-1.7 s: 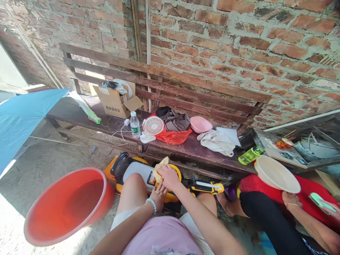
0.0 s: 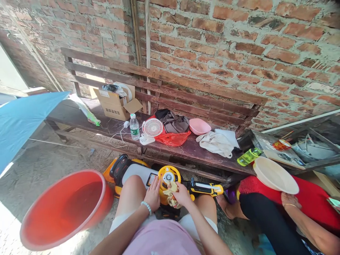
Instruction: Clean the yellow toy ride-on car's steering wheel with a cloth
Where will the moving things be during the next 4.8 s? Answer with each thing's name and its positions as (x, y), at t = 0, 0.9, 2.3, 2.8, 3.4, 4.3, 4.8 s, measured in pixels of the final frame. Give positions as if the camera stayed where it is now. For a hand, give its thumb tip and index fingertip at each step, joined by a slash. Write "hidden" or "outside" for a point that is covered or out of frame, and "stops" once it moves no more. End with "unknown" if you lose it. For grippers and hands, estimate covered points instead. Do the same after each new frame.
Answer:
yellow patterned cloth: (172, 193) (164, 188) (169, 185) (163, 189) (166, 180) (167, 179) (163, 194)
right hand: (174, 187)/(172, 182) (164, 197)/(160, 192) (173, 190)/(171, 184) (166, 193)/(163, 183) (166, 193)/(163, 188) (167, 179)/(166, 175) (167, 200)/(166, 193)

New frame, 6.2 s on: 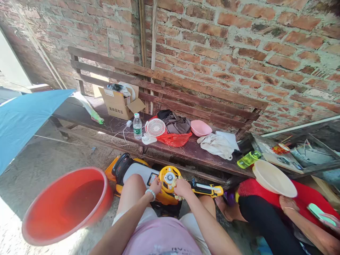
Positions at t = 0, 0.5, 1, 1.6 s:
yellow patterned cloth: (177, 193) (167, 190) (162, 191) (182, 185)
left hand: (162, 182)/(162, 179) (162, 184)/(163, 187) (156, 180)/(164, 183) (167, 185)/(166, 184)
right hand: (176, 189)/(176, 185) (168, 192)/(165, 185) (164, 197)/(161, 192) (185, 186)/(180, 184)

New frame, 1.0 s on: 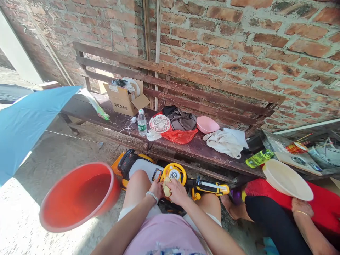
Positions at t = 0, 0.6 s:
yellow patterned cloth: (167, 187) (187, 182)
left hand: (161, 176)/(169, 180) (172, 181)/(170, 181)
right hand: (169, 193)/(166, 188) (190, 183)/(185, 181)

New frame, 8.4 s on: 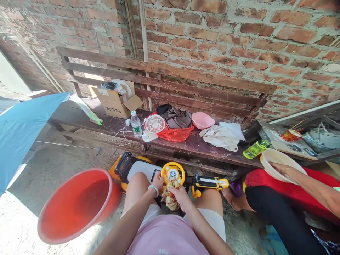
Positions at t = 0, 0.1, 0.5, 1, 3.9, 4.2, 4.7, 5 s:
yellow patterned cloth: (171, 195) (172, 189) (169, 174) (173, 184) (162, 199) (163, 168) (168, 186) (176, 189)
right hand: (167, 186)/(168, 183) (168, 181)/(170, 177) (172, 177)/(170, 170) (177, 190)/(172, 179) (166, 203)/(164, 194) (164, 174)/(162, 165) (171, 192)/(169, 191) (179, 192)/(176, 193)

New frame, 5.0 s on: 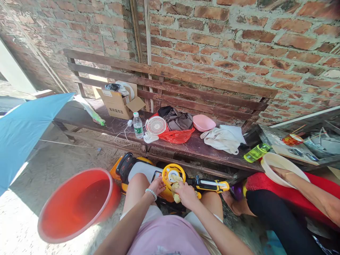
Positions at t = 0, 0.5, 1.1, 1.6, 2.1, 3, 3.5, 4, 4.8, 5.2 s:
yellow patterned cloth: (176, 191) (197, 173) (198, 178) (218, 186) (202, 182) (201, 184) (193, 178) (197, 191) (196, 178) (199, 182)
left hand: (163, 176)/(166, 178) (171, 190)/(173, 175) stops
right hand: (179, 193)/(176, 194) (197, 181)/(193, 172) (201, 171)/(199, 173) (219, 185)/(218, 183) (203, 179)/(201, 178) (202, 179)/(199, 177) (195, 183)/(193, 179) (202, 194)/(199, 191) (194, 172)/(196, 173) (201, 175)/(202, 177)

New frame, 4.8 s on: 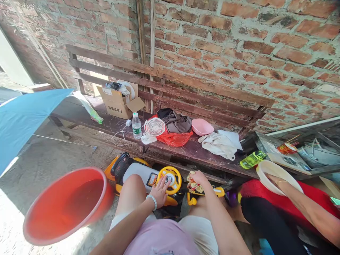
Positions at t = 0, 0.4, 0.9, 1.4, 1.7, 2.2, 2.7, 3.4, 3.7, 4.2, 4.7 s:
yellow patterned cloth: (192, 182) (195, 187) (200, 189) (198, 196) (202, 210) (194, 182) (192, 191) (189, 183) (191, 191) (185, 196) (184, 188)
right hand: (190, 176)/(193, 177) (197, 180)/(198, 181) (201, 192)/(198, 185) (199, 198)/(197, 196) (203, 213)/(200, 207) (187, 187)/(185, 186) (179, 193)/(178, 192) (185, 184)/(182, 176) (182, 188)/(183, 182) (173, 194)/(168, 189) (182, 193)/(183, 185)

